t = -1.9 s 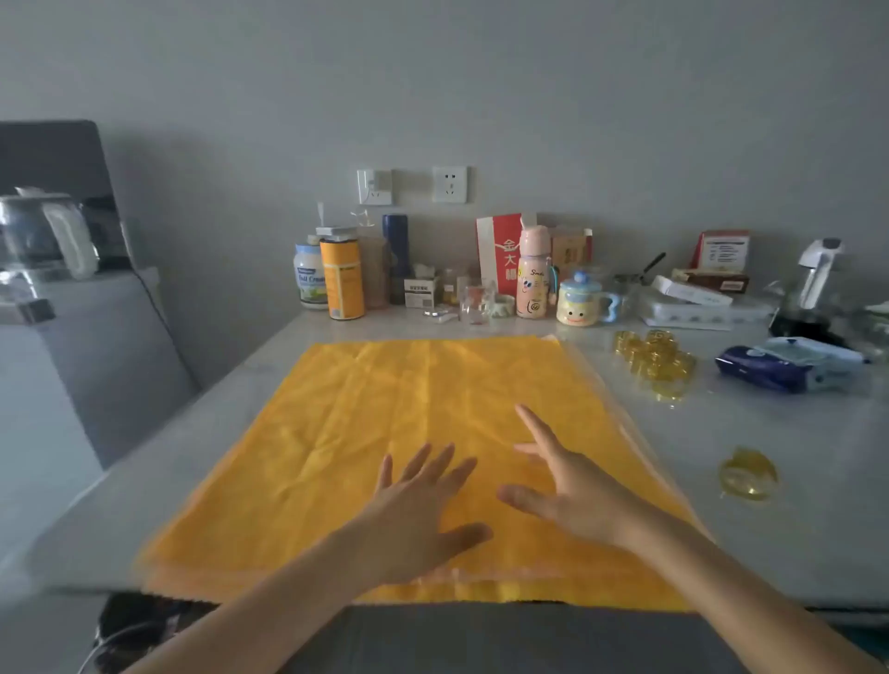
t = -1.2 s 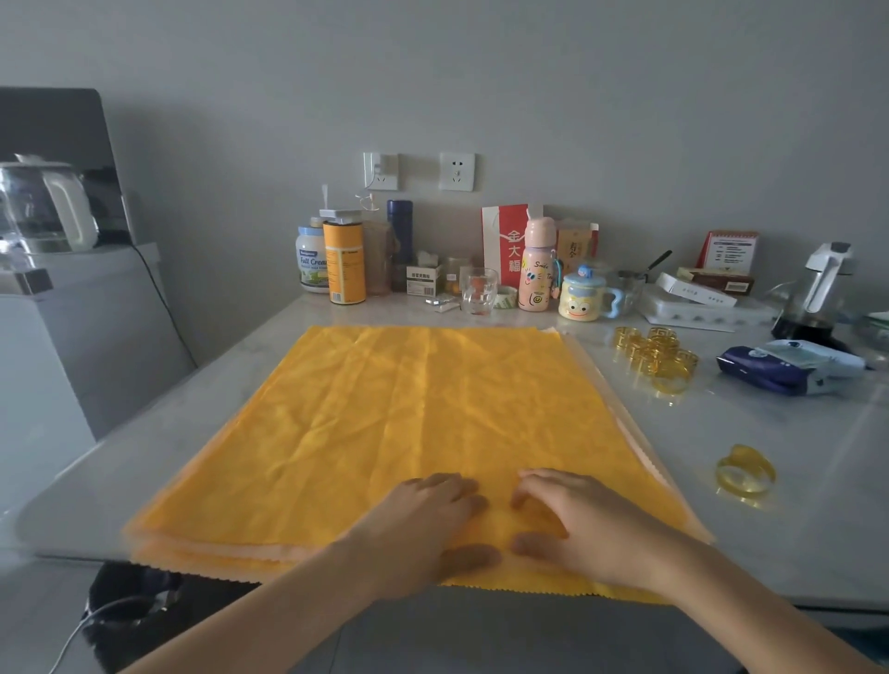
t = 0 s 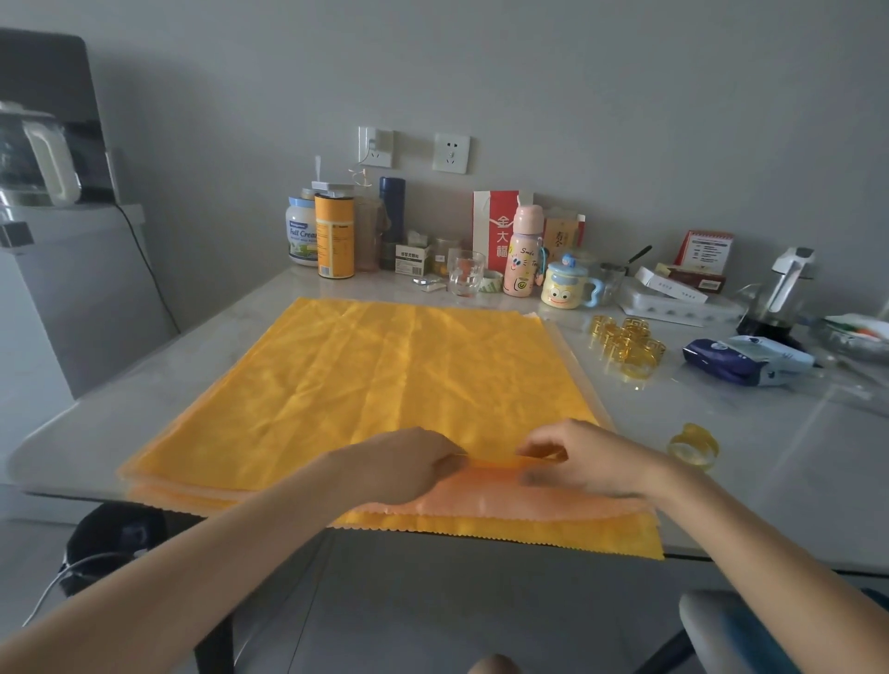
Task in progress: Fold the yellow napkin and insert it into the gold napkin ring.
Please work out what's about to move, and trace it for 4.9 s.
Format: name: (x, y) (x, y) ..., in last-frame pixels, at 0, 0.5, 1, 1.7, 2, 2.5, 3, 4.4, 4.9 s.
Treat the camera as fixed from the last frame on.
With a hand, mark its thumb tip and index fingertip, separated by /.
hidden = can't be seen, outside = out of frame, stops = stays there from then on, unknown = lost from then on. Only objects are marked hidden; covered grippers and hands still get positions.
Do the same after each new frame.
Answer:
yellow patterned napkin: (396, 389) (375, 399) (351, 375) (392, 369) (411, 373) (410, 429) (398, 427) (406, 404) (383, 385)
left hand: (466, 456)/(470, 466) (387, 446)/(375, 470) (303, 319)/(291, 333) (340, 414)/(362, 375) (325, 429)/(368, 384) (342, 399)/(323, 375) (338, 358)/(329, 358) (324, 343)/(311, 332) (310, 425)/(317, 405)
right hand: (504, 477)/(503, 461) (492, 458)/(519, 452) (389, 300)/(400, 288) (452, 416)/(416, 387) (488, 408)/(440, 380) (484, 398)/(502, 370) (487, 370)/(491, 360) (500, 361)/(522, 370) (389, 444)/(388, 396)

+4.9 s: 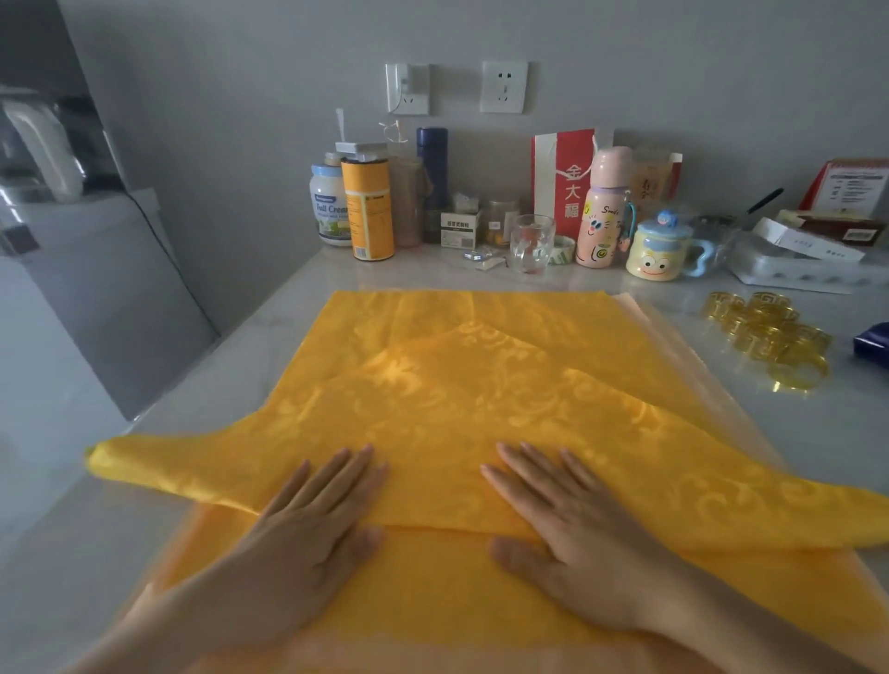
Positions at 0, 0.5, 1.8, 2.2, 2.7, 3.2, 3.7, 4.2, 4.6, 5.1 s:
yellow patterned napkin: (465, 438) (456, 440) (474, 438) (475, 440) (474, 455) (469, 453) (466, 454) (466, 459) (466, 457) (474, 462)
left hand: (372, 503)/(377, 459) (160, 499)/(165, 461) (456, 325)/(452, 326) (448, 326)/(454, 321) (458, 341)/(465, 347) (465, 351)/(455, 341) (442, 339)/(454, 338) (449, 352)/(452, 343) (447, 353)/(445, 346) (448, 380)/(440, 373)
right hand: (490, 545)/(473, 453) (512, 563)/(478, 460) (508, 334)/(518, 343) (512, 339)/(508, 332) (515, 350)/(509, 351) (484, 358)/(493, 346) (512, 342)/(497, 341) (504, 367)/(502, 359) (517, 360)/(510, 354) (512, 378)/(513, 379)

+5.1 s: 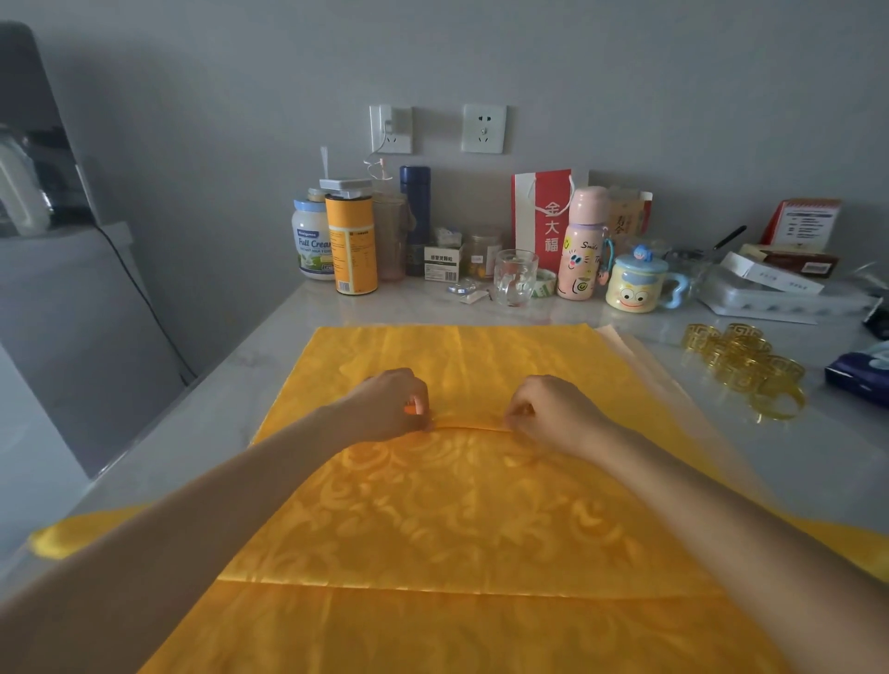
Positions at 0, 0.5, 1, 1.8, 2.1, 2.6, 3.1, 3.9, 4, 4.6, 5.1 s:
yellow patterned napkin: (465, 507) (471, 498) (468, 506) (472, 503) (475, 505) (473, 519) (489, 510) (442, 512) (440, 517) (433, 520) (440, 514)
left hand: (436, 421)/(427, 413) (418, 407)/(422, 396) (382, 423)/(408, 426) (402, 428)/(398, 414) (391, 422)/(392, 414) (353, 457)/(371, 462) (490, 475)/(478, 419) (149, 478)/(120, 430) (283, 428)/(261, 388) (205, 570)/(161, 517) (385, 416)/(392, 414)
right hand: (502, 417)/(501, 418) (520, 415)/(523, 410) (566, 440)/(545, 434) (544, 426)/(546, 421) (552, 419)/(556, 416) (572, 458)/(586, 477) (508, 463)/(520, 425) (473, 460)/(479, 420) stops

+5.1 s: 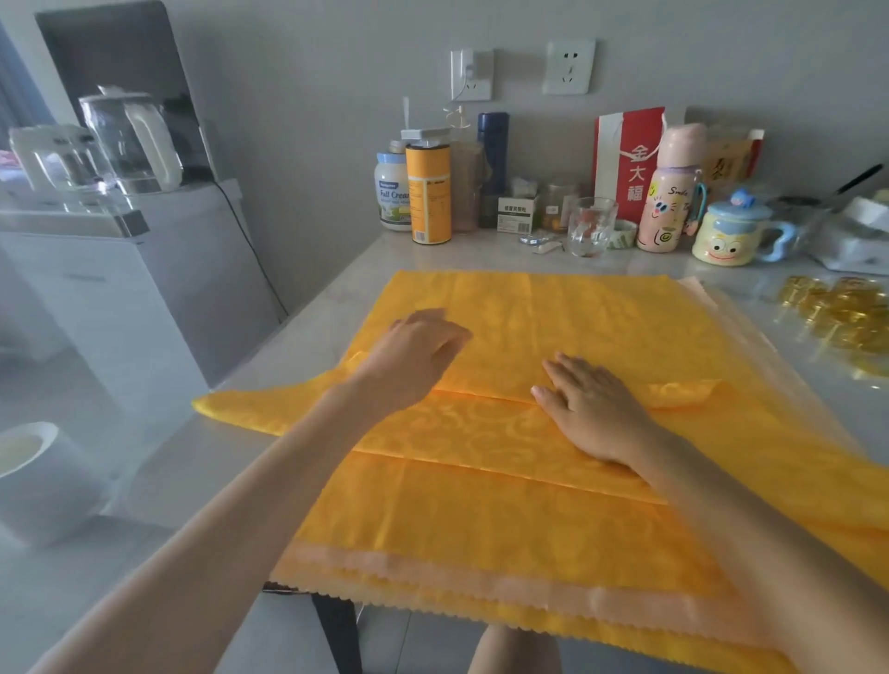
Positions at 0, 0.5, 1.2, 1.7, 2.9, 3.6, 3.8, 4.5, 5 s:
yellow patterned napkin: (500, 434) (518, 432) (544, 431) (528, 452) (552, 439) (595, 449) (597, 450) (595, 448) (576, 442)
left hand: (455, 337)/(461, 339) (489, 391)/(488, 365) (452, 376)/(464, 365) (378, 393)/(402, 402) (513, 399)/(527, 379) (559, 478)/(550, 393) (561, 482)/(549, 392) (560, 444)/(548, 388) (520, 425)/(546, 383)
right hand: (533, 386)/(542, 356) (531, 387)/(543, 358) (648, 400)/(644, 393) (699, 479)/(663, 473) (493, 515)/(495, 427) (748, 577)/(715, 452) (873, 599)/(805, 468) (687, 458)/(641, 394) (821, 412)/(761, 370)

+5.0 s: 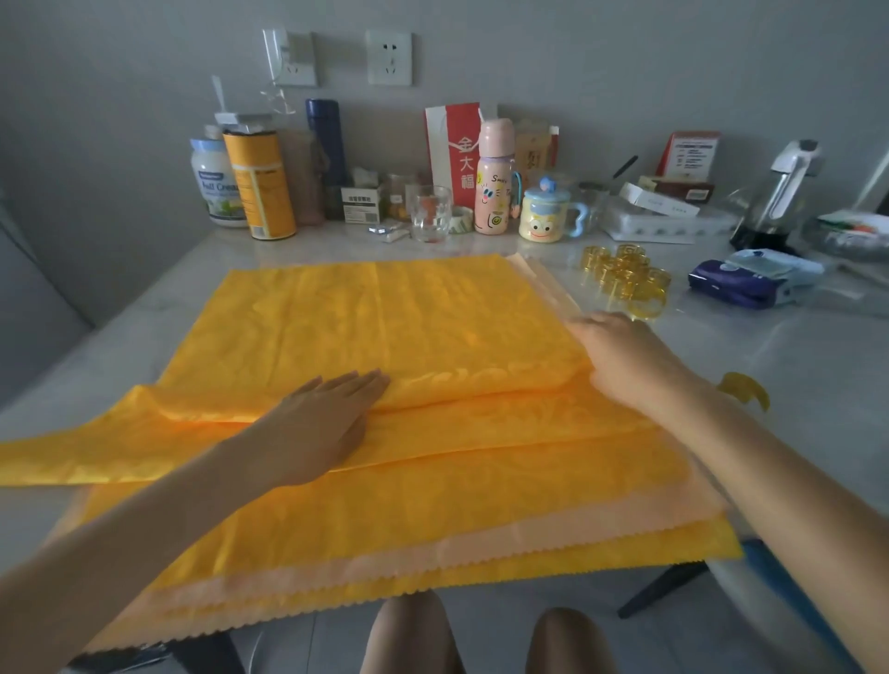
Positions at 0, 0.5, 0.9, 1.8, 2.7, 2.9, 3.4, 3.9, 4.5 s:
yellow patterned napkin: (424, 413) (386, 416) (385, 416) (395, 438) (400, 441) (397, 443) (375, 445) (337, 383) (360, 361)
left hand: (368, 407)/(391, 362) (321, 399)/(332, 370) (304, 401)/(308, 378) (325, 431)/(327, 399) (286, 467)/(310, 452) (326, 476)/(329, 454) (341, 462)/(297, 448) (233, 408)/(202, 409) (325, 356)/(320, 336)
right hand: (601, 349)/(562, 322) (433, 385)/(429, 359) (469, 390)/(451, 370) (458, 430)/(468, 424) (454, 500)/(483, 472) (444, 444)/(461, 464) (393, 437)/(438, 404) (391, 374)/(455, 349) (387, 352)/(425, 331)

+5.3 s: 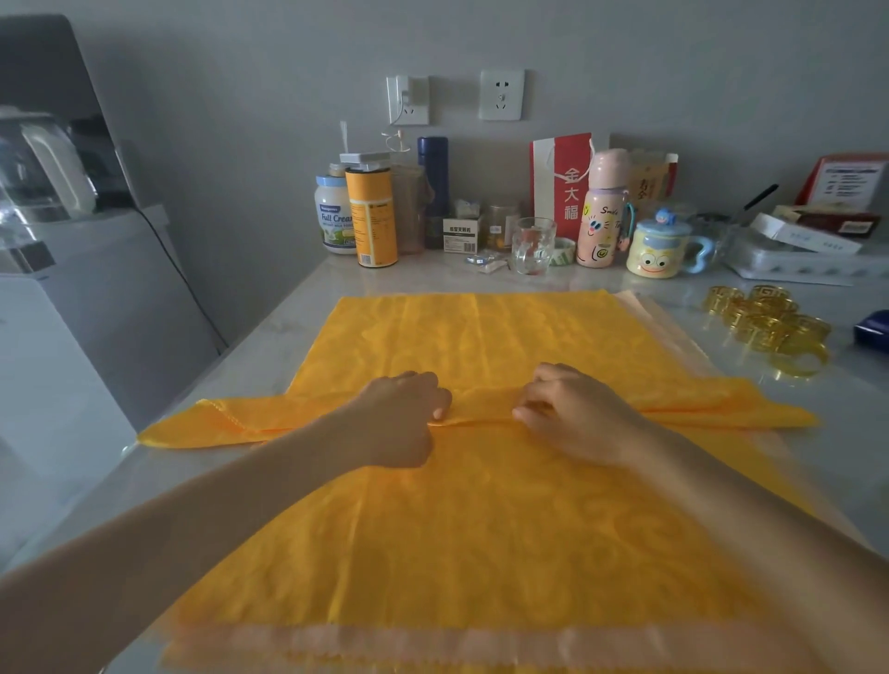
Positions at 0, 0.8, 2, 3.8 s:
yellow patterned napkin: (479, 407) (523, 403) (455, 429) (415, 437)
left hand: (428, 416)/(448, 407) (518, 404)/(509, 365) (486, 418)/(497, 415) (477, 459)/(479, 397)
right hand: (513, 404)/(513, 408) (597, 399)/(622, 376) (503, 380)/(492, 377) (461, 389)/(440, 381)

